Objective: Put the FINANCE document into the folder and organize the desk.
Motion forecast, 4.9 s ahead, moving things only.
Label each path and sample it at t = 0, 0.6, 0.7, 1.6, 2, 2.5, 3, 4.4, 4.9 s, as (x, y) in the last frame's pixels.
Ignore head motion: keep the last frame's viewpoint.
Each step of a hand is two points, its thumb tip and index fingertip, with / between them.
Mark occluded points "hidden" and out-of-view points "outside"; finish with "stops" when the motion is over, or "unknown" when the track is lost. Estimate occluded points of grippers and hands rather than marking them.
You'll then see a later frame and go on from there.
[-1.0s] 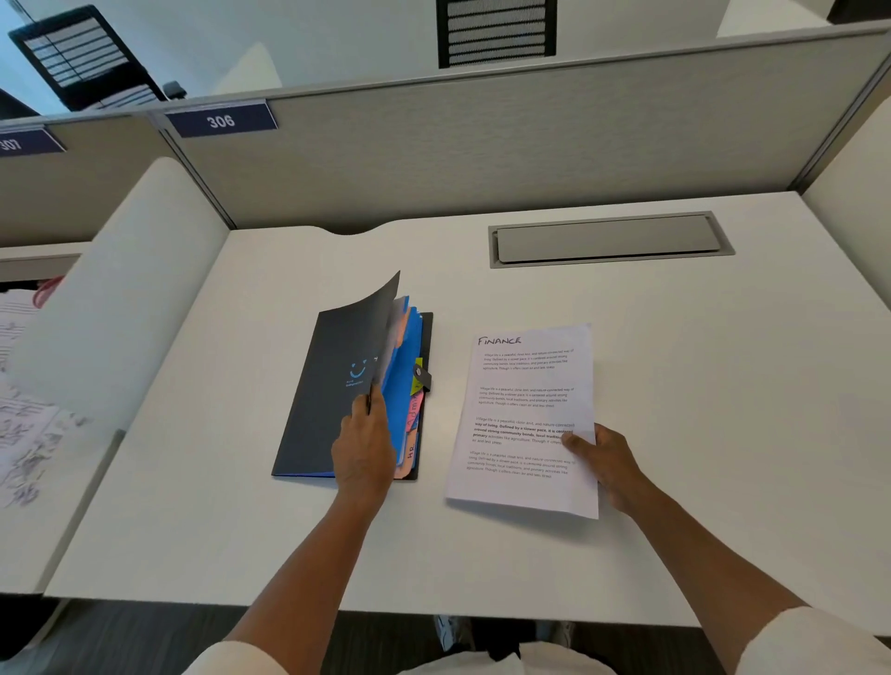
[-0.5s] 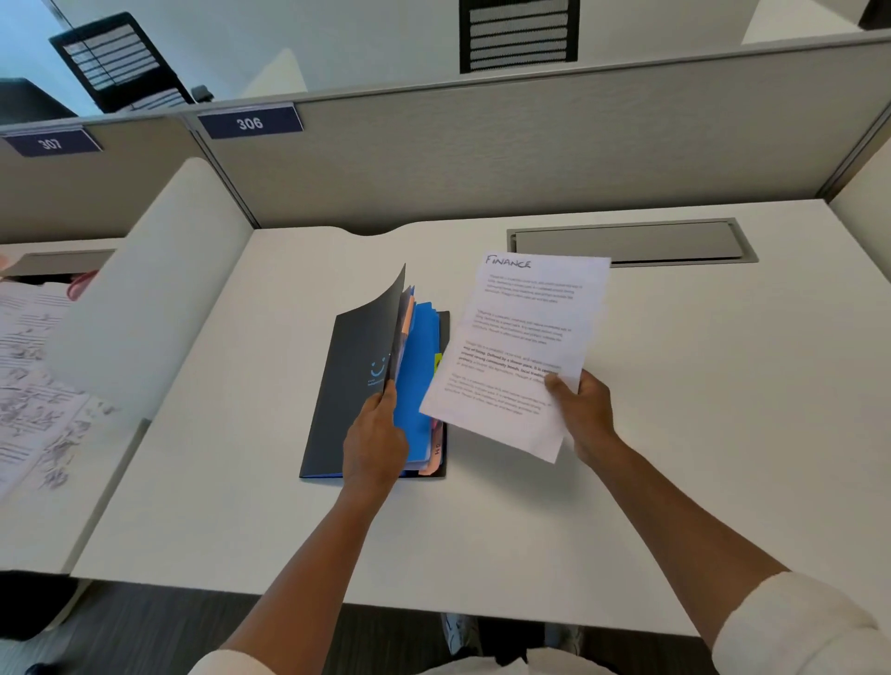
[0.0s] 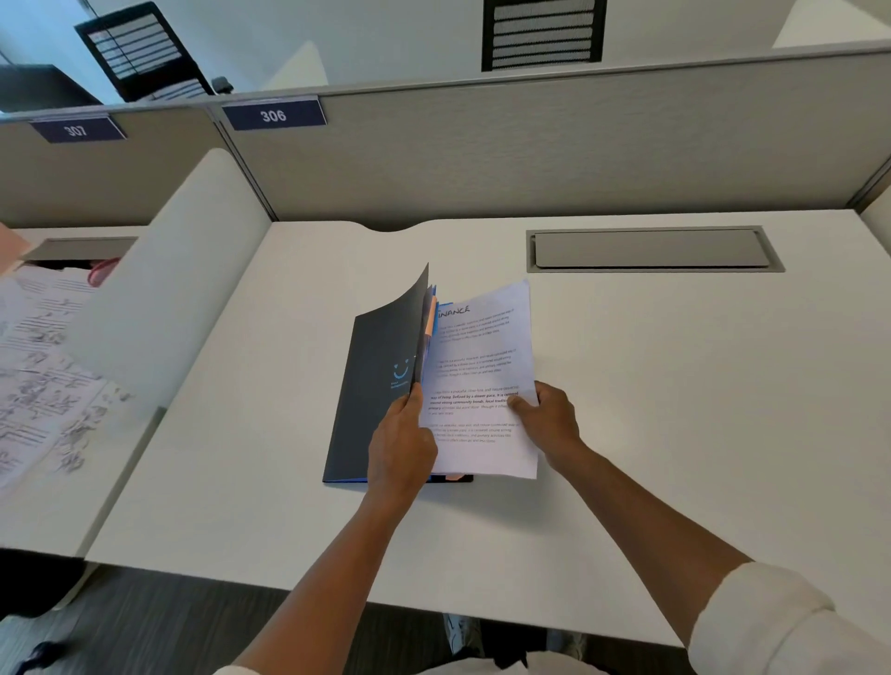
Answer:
white FINANCE document: (477, 383) (480, 398) (481, 399) (476, 407) hidden hidden hidden hidden hidden
black smiley-face expanding folder: (388, 391) (412, 400) (412, 399) (432, 410) stops
left hand: (428, 420)/(420, 384) (452, 436)/(445, 398) (454, 436)/(447, 397) (487, 439)/(462, 402) (500, 454)/(478, 410) (491, 433)/(496, 413) (472, 474)/(469, 402) (464, 488)/(467, 402) (404, 451)/(377, 410)
right hand: (515, 396)/(512, 391) (520, 417)/(517, 417) (523, 422)/(520, 422) (476, 424)/(481, 427) (498, 401)/(503, 400) (531, 402)/(522, 398) (525, 406)/(511, 399) (486, 434)/(485, 398) (512, 447)/(525, 424)

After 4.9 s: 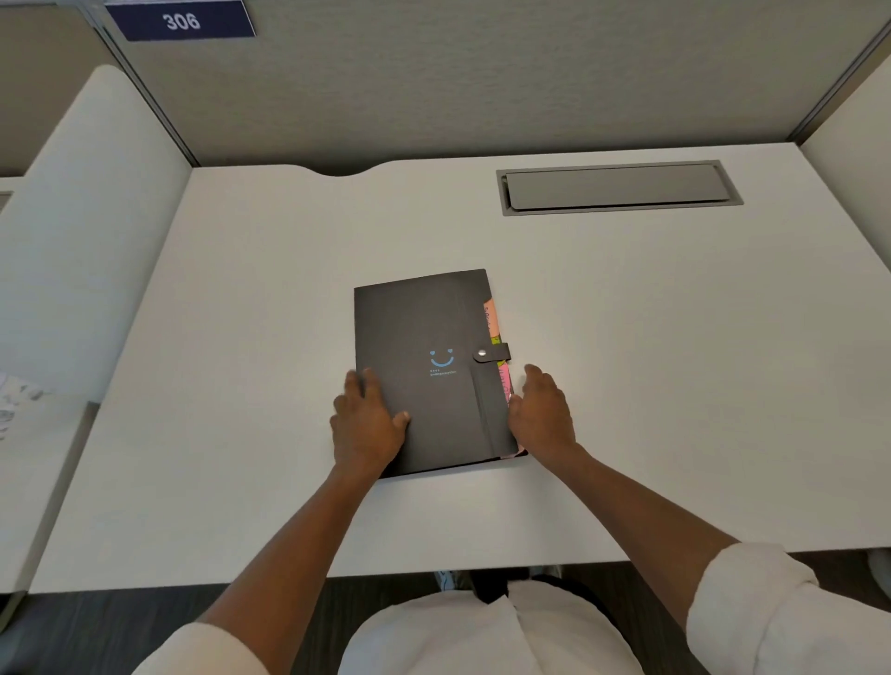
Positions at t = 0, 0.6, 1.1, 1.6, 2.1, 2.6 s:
black smiley-face expanding folder: (433, 370) (448, 365) (477, 251) (464, 225) (460, 234) (461, 233)
left hand: (405, 415)/(369, 376) (408, 403)/(375, 381) (434, 287)/(413, 267) (421, 256)/(403, 240) (418, 268)/(402, 253) (450, 281)/(429, 260)
right hand: (518, 397)/(528, 373) (512, 397)/(529, 390) (536, 284)/(554, 278) (518, 258)/(532, 250) (517, 261)/(527, 250) (492, 284)/(506, 256)

